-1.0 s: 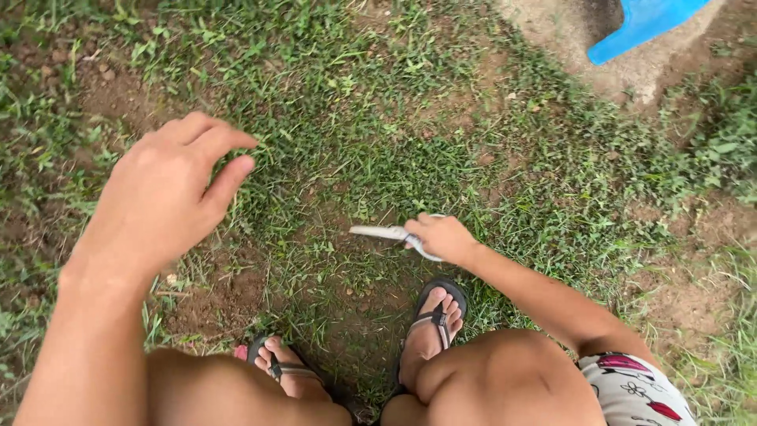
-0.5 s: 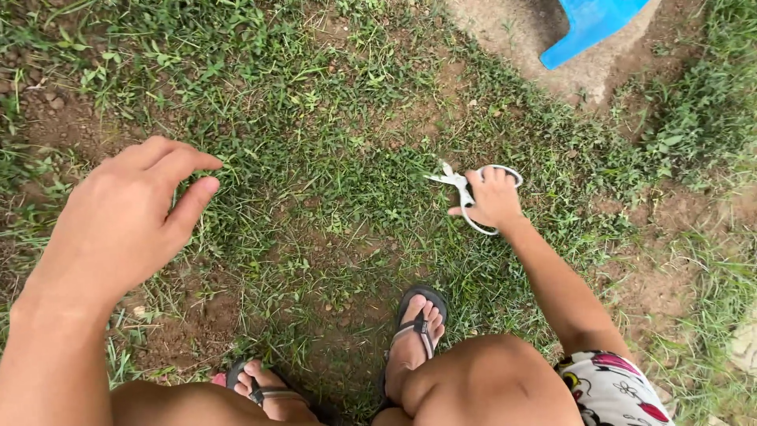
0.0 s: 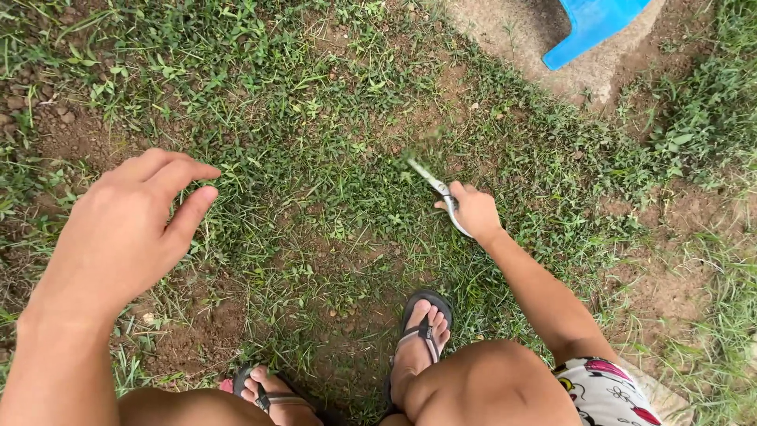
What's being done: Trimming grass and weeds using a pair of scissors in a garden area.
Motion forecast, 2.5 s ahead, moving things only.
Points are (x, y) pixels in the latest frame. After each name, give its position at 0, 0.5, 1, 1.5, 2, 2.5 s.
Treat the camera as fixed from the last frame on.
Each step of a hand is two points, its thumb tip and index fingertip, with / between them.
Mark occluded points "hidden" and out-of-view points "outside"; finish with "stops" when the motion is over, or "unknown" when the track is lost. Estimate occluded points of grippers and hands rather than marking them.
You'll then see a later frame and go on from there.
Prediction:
white-handled scissors: (445, 193) (366, 203) (353, 168) (315, 176) (309, 179) (349, 120)
left hand: (209, 192)/(207, 175) (178, 203)/(177, 186) (162, 213)/(164, 195) (122, 222)/(123, 206) (115, 229)/(115, 216) (197, 197)/(200, 183)
right hand: (434, 204)/(457, 194) (363, 231)/(366, 194) (349, 195)/(363, 159) (311, 206)/(313, 161) (298, 199)/(316, 168) (343, 143)/(355, 107)

